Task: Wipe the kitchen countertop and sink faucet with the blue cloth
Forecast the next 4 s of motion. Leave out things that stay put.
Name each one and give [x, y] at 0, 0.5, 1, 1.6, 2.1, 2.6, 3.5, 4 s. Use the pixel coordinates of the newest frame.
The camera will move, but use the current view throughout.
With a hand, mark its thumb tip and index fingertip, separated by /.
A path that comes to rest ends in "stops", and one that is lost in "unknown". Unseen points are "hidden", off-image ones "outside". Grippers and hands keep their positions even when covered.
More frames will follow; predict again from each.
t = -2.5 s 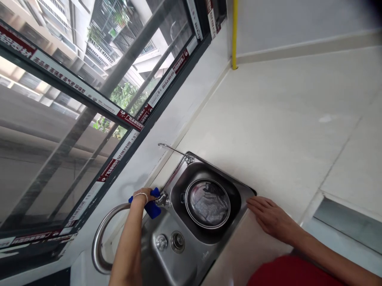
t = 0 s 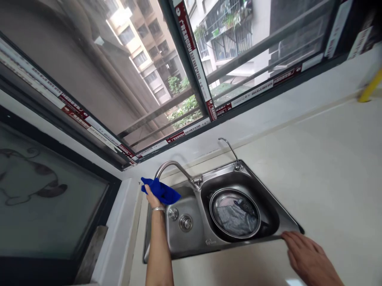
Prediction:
blue cloth: [161, 191] [164, 200] [167, 209] [159, 172] [169, 160] [175, 157] [187, 169] [191, 170]

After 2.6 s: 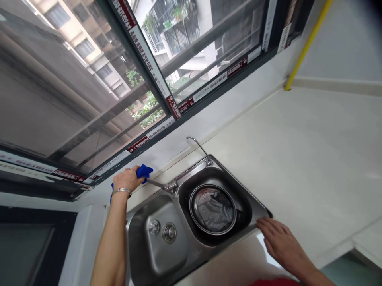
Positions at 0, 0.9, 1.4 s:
blue cloth: [142, 172] [160, 180] [165, 179]
left hand: [144, 177]/[139, 170] [169, 184]/[167, 179] [173, 179]/[170, 176]

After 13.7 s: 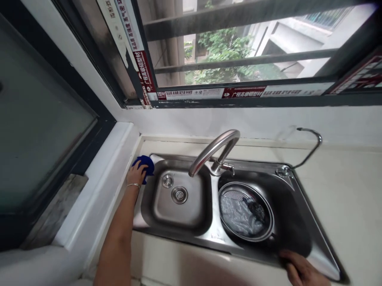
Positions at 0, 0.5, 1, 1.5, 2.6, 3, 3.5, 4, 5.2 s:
blue cloth: [144, 166] [134, 196] [129, 224] [137, 222] [150, 164] [152, 157] [176, 154] [202, 150] hidden
left hand: [144, 171]/[146, 166] [134, 204]/[136, 197] [129, 227]/[128, 223] [139, 225]/[140, 221] [154, 166]/[153, 163] [155, 155]/[153, 153] unknown

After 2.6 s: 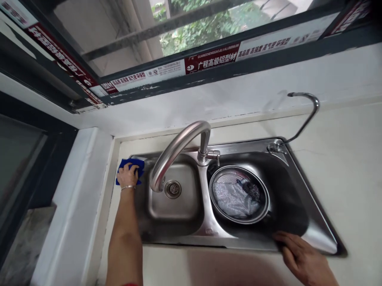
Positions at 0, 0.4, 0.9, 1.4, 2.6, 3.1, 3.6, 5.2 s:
blue cloth: [131, 169] [132, 161] [156, 152] [183, 142] hidden hidden hidden [239, 267]
left hand: [136, 171]/[135, 167] [135, 158]/[133, 156] unknown

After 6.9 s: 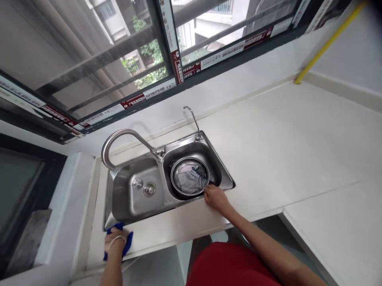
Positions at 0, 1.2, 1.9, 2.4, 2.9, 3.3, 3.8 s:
blue cloth: [119, 241] [314, 175] [314, 202] [270, 165] [275, 126] outside outside
left hand: [124, 227]/[122, 231] [292, 163]/[278, 153] [237, 154]/[230, 146] [239, 153]/[231, 145] [238, 154]/[230, 145] [241, 151]/[231, 144] [243, 150]/[233, 143]
right hand: [207, 193]/[205, 194] [361, 199]/[354, 186] [311, 213]/[306, 202] [264, 173]/[262, 161] [267, 132]/[267, 124] [376, 150]/outside outside

